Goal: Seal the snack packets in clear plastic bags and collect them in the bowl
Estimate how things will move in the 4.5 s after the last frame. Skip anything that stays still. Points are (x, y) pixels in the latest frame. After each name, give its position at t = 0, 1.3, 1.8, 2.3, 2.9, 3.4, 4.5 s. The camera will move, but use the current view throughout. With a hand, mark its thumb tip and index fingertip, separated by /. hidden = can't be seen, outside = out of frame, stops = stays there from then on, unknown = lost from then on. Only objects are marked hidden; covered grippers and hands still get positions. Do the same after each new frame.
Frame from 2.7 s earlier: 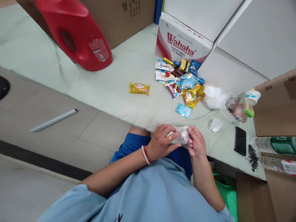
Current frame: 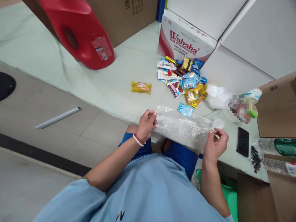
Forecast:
clear plastic bag: (183, 128) (182, 125) (184, 132) (181, 131) (157, 124) (169, 127) (164, 123)
left hand: (158, 111)/(154, 114) (166, 130)/(167, 126) (167, 123)/(166, 125) (171, 122)/(167, 125) (133, 114)/(130, 111) (164, 120)/(162, 122) (149, 106)/(151, 105)
right hand: (209, 131)/(213, 130) (171, 126)/(172, 128) (178, 133)/(179, 135) (178, 133)/(179, 136) (178, 135)/(179, 138) (180, 136)/(181, 139) (197, 133)/(196, 128)

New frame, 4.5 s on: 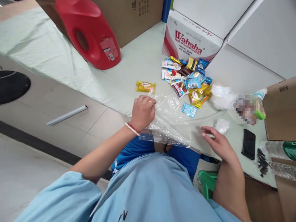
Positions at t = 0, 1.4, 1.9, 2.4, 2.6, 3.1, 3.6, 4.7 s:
clear plastic bag: (167, 122) (168, 120) (165, 125) (162, 121) (163, 120) (160, 122) (163, 123) (167, 124)
red and white snack packet: (176, 75) (173, 65) (166, 110) (172, 114) (177, 102) (161, 105) (158, 105) (154, 110)
left hand: (153, 105)/(155, 104) (157, 108)/(159, 100) (158, 108)/(160, 100) (156, 109)/(158, 99) (156, 109)/(158, 100) (157, 110)/(158, 99) (156, 109)/(158, 99) (158, 117)/(158, 101)
right hand: (200, 133)/(199, 129) (184, 72)/(185, 69) (176, 117)/(178, 113) (180, 121)/(176, 112) (182, 114)/(181, 104) (173, 125)/(169, 111) (166, 103)/(168, 101) (187, 114)/(188, 107)

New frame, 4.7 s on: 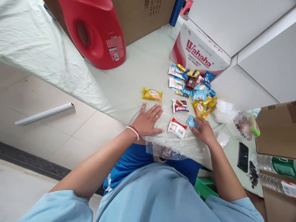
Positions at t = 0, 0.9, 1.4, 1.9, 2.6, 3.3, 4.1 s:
light blue snack packet: (192, 122) (193, 128) (178, 127) (178, 127) (174, 128) (176, 128) (177, 127)
left hand: (164, 129)/(164, 111) (164, 128)/(164, 111) (164, 128)/(165, 111) (164, 129)/(165, 111) (162, 128)/(164, 112) (162, 127)/(164, 111) (149, 121)/(159, 112)
right hand: (191, 126)/(193, 118) (196, 124)/(194, 124) (173, 132)/(176, 119) (172, 132)/(174, 119) (167, 138)/(167, 119) (172, 132)/(170, 121) (183, 149)/(184, 134)

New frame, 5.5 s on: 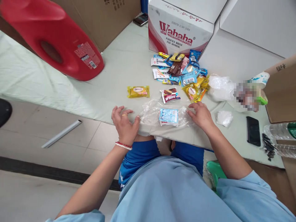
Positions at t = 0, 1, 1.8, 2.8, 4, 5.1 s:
clear plastic bag: (164, 116) (166, 117) (161, 118) (168, 121) (173, 118) (176, 121)
red and white snack packet: (164, 122) hidden hidden hidden hidden (183, 122)
light blue snack packet: (169, 116) (170, 116) (165, 116) (164, 119) (171, 115) (173, 117)
left hand: (137, 116)/(134, 112) (166, 120)/(169, 118) (167, 122)/(170, 120) (156, 110)/(160, 112) (170, 120)/(174, 116) (172, 127)/(177, 117)
right hand: (189, 110)/(189, 109) (171, 107)/(171, 100) (168, 115)/(168, 117) (169, 125)/(163, 126) (173, 129)/(166, 126) (188, 130)/(188, 131)

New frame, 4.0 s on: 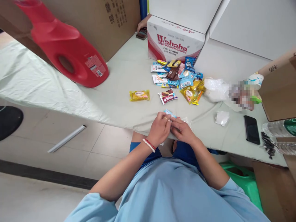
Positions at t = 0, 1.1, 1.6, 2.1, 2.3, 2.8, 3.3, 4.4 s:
clear plastic bag: (172, 119) (175, 122) (170, 120) (178, 120) (189, 124) (245, 90) (233, 92) (247, 93)
red and white snack packet: hidden (182, 122) (180, 120) (178, 118) (190, 123) (245, 90) (233, 92) (247, 93)
light blue snack packet: (170, 115) (172, 118) (170, 120) (187, 124) (208, 114) (251, 93) hidden hidden
left hand: (169, 120)/(173, 117) (172, 127)/(176, 118) (168, 123)/(171, 117) (183, 130)/(188, 125) (187, 135)/(196, 130) (166, 122)/(169, 122) (165, 122)/(169, 121) (163, 123)/(168, 121)
right hand: (172, 129)/(166, 126) (186, 129)/(187, 131) (174, 116)/(173, 117) (189, 120)/(183, 119) (198, 124)/(193, 123) (254, 84)/(257, 82) (248, 83)/(243, 86) (249, 105)/(244, 105)

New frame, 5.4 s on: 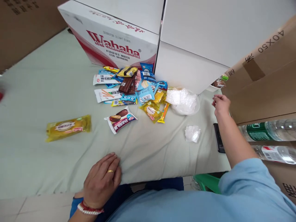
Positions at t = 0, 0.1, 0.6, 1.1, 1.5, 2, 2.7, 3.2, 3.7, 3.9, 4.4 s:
clear plastic bag: (192, 133) (192, 133) (183, 133) (136, 172) (140, 165) (140, 169) (134, 178) (138, 170) (136, 180) (133, 179) (135, 176)
left hand: (117, 162)/(122, 160) (117, 163)/(122, 160) (112, 170)/(119, 166) (122, 178)/(122, 175) (118, 176)/(119, 172) (121, 176)/(119, 170) (148, 195)/(143, 185) (84, 210)/(86, 205) (138, 216)/(146, 213) (139, 216)/(147, 210) (128, 209)/(139, 198)
right hand: (214, 96)/(211, 96) (212, 105)/(212, 105) (184, 132)/(184, 129) (144, 174)/(143, 172) (161, 163)/(161, 160) (154, 165)/(155, 162) (150, 181)/(155, 174) (176, 162)/(178, 158) (135, 184)/(136, 171) (138, 170)/(136, 160) (139, 160)/(135, 161)

